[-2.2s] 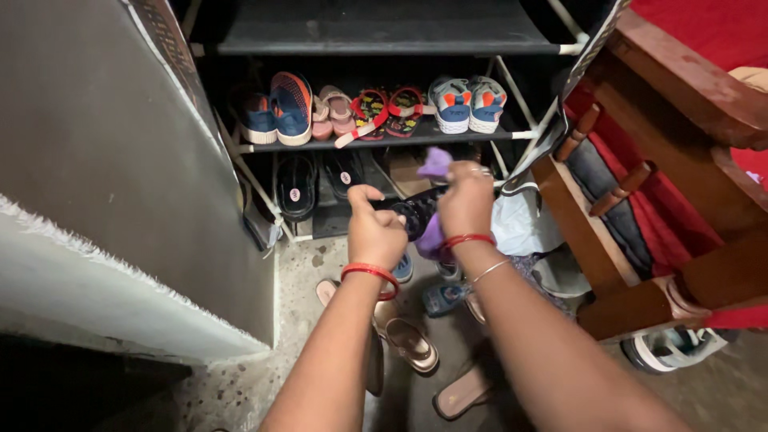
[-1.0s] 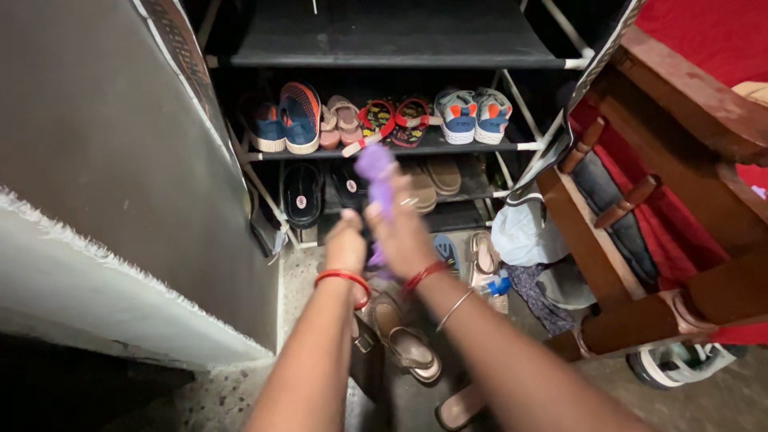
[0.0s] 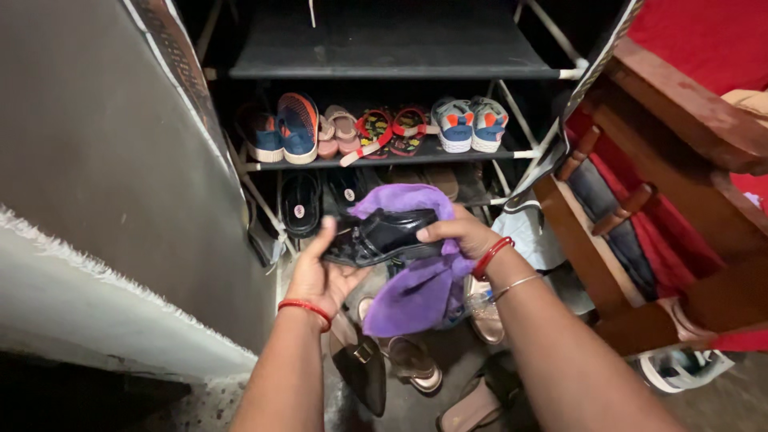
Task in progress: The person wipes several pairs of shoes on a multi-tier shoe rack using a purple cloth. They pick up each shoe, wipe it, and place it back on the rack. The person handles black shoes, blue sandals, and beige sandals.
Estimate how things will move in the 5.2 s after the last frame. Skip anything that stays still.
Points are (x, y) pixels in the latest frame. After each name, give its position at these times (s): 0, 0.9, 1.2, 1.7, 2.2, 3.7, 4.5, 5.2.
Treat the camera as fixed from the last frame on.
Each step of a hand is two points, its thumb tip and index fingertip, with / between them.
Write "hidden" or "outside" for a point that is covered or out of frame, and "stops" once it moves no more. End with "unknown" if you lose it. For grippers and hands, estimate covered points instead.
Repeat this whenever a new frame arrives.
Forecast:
purple cloth: (418, 274) (432, 207) (340, 201) (423, 203) (390, 265) (359, 200) (392, 138) (374, 234)
black lace-up shoe: (382, 236) (390, 202) (356, 191) (383, 238) (378, 249) (351, 254) (366, 233) (338, 207)
left hand: (329, 215)/(352, 220) (362, 201)/(363, 202) (327, 196)/(331, 202) (366, 225)/(353, 212) (379, 228)/(372, 213) (319, 207)/(351, 224) (339, 194)/(385, 225) (300, 184)/(349, 190)
right hand: (426, 230)/(408, 205) (438, 212)/(428, 156) (360, 254)/(345, 199) (440, 201)/(429, 181) (396, 277)/(389, 232) (394, 244)/(339, 211) (414, 210)/(372, 149) (387, 234)/(359, 163)

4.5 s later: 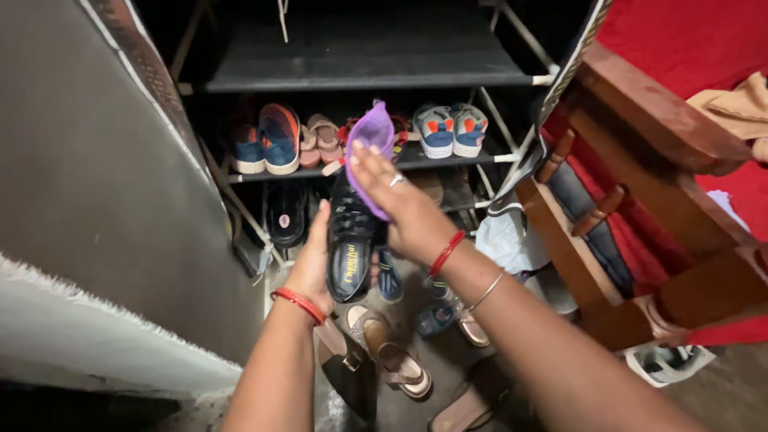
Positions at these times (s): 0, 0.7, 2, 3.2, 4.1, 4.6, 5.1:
purple cloth: (371, 144) (357, 238) (362, 196) (377, 175) (380, 179) (422, 227) (453, 174)
black lace-up shoe: (350, 238) (323, 213) (332, 235) (359, 250) (365, 249) (365, 191) (382, 34)
left hand: (322, 200)/(370, 229) (283, 191)/(334, 196) (301, 191)/(359, 232) (329, 200)/(346, 229) (332, 201)/(350, 217) (333, 165)/(373, 178) (321, 7)/(388, 39)
right hand: (395, 214)/(350, 155) (371, 238)/(339, 169) (386, 238)/(353, 173) (399, 238)/(356, 187) (402, 236)/(355, 188) (412, 197)/(391, 161) (394, 147)/(407, 76)

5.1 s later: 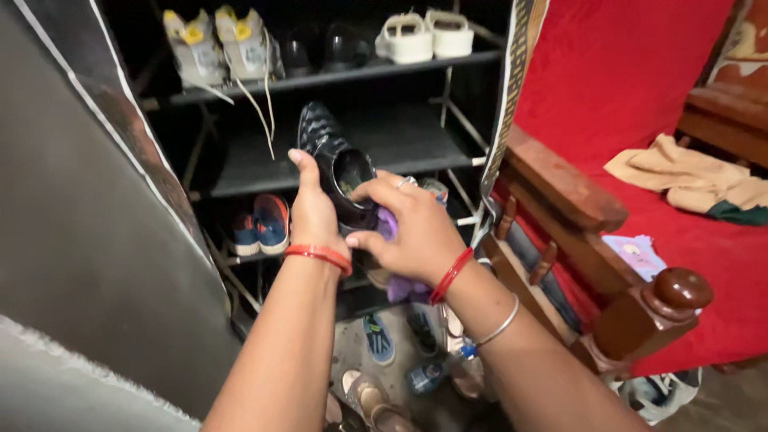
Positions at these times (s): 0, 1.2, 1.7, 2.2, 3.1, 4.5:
purple cloth: (397, 258) (354, 101) (354, 89) (344, 52) outside (371, 223)
black lace-up shoe: (337, 166) (304, 11) outside outside outside hidden
left hand: (293, 151)/(346, 161) (322, 61)/(286, 1) (323, 54)/(288, 9) outside outside (362, 183)/(347, 129)
right hand: (351, 243)/(354, 195) (312, 21)/outside outside outside outside (363, 178)/(355, 136)

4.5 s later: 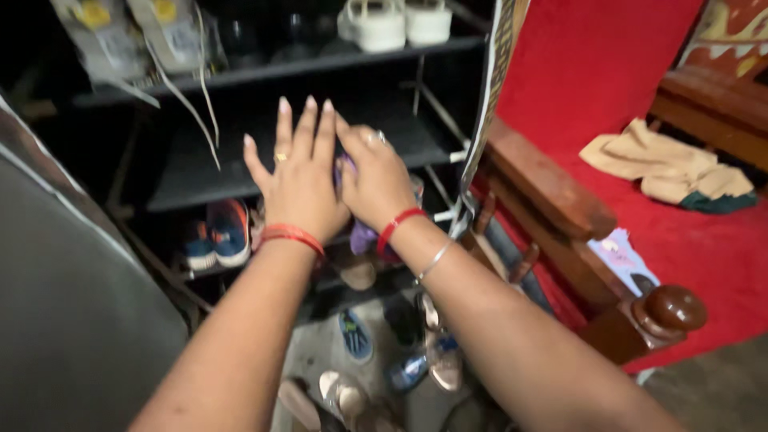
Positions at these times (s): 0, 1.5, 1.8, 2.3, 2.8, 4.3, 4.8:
purple cloth: (356, 216) (409, 408) (415, 413) (424, 410) (420, 417) outside outside
blue sandal with green stripes: (402, 322) (402, 322) (400, 330) (395, 341) (368, 343) (299, 364) (276, 377)
spray bottle with blue nozzle: (420, 365) (424, 356) (420, 358) (414, 360) (395, 353) (336, 419) (324, 424)
left hand: (345, 171)/(326, 107) (391, 354)/(382, 347) (407, 362)/(413, 344) (408, 362)/(410, 351) (376, 357)/(373, 354) (321, 374)/(294, 339) (299, 366)/(276, 349)
right hand: (346, 164)/(335, 115) (424, 346)/(443, 345) (407, 358)/(417, 345) (402, 360)/(407, 353) (385, 362)/(394, 362) (334, 400)/(340, 366) (325, 423)/(326, 387)

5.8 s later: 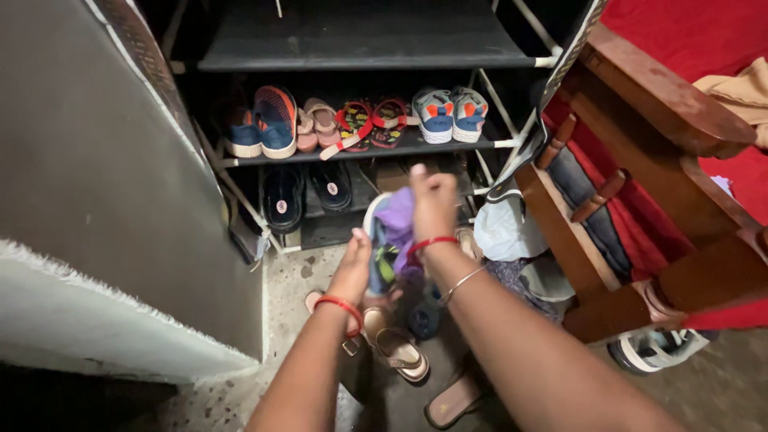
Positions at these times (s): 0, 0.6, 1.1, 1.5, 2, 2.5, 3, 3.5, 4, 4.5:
purple cloth: (398, 226) (407, 176) (411, 170) (386, 225) (409, 270) (371, 185) (417, 258) (369, 181) (368, 167) (372, 273)
blue sandal with green stripes: (380, 246) (390, 223) (394, 218) (345, 208) (342, 212) (363, 215) (371, 212) (364, 219) (351, 227) (318, 202)
left hand: (360, 228)/(374, 230) (372, 204)/(387, 204) (373, 205)/(395, 207) (321, 208)/(346, 202) (325, 203)/(357, 204) (335, 202)/(379, 211) (351, 204)/(371, 205) (338, 208)/(360, 212) (310, 210)/(367, 235) (294, 200)/(334, 199)
right hand: (418, 171)/(425, 187) (398, 193)/(404, 174) (407, 181)/(415, 162) (397, 239)/(395, 220) (380, 252)/(371, 240) (365, 221)/(362, 197) (388, 213)/(391, 196) (370, 226)/(352, 190) (382, 192)/(366, 162) (346, 242)/(331, 221)

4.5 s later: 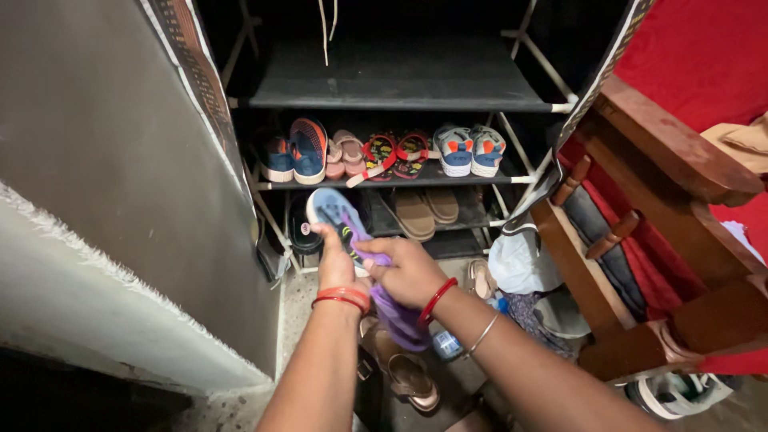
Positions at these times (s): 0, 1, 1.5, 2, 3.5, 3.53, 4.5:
purple cloth: (390, 294) outside outside outside outside outside outside
blue sandal with green stripes: (338, 228) outside outside outside outside outside outside
left hand: (318, 225)/(353, 225) outside outside outside outside outside outside
right hand: (366, 264)/(352, 244) (389, 77)/(353, 10) outside outside outside outside outside

